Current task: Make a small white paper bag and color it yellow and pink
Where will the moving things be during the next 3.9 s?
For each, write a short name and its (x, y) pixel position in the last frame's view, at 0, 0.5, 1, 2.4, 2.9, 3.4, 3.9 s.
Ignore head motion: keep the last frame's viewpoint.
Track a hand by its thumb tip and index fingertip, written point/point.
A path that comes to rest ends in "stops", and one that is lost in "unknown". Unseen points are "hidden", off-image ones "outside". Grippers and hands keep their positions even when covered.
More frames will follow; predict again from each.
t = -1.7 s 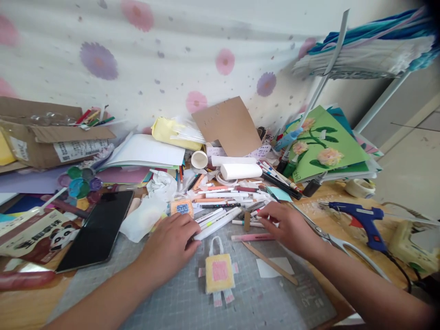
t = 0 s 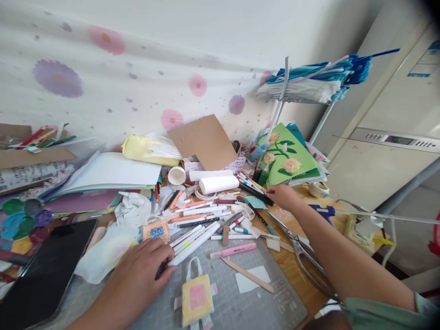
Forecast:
left hand: (171, 262)/(169, 269) (173, 263)/(171, 268) (170, 264)/(170, 269) (176, 260)/(176, 261) (175, 260)/(175, 261) (173, 259)/(175, 263) (171, 259)/(174, 264)
right hand: (266, 197)/(266, 193) (261, 202)/(260, 197) (253, 202)/(253, 199) (264, 201)/(263, 196) (254, 212)/(253, 207) (233, 225)/(231, 220) (224, 183)/(221, 174)

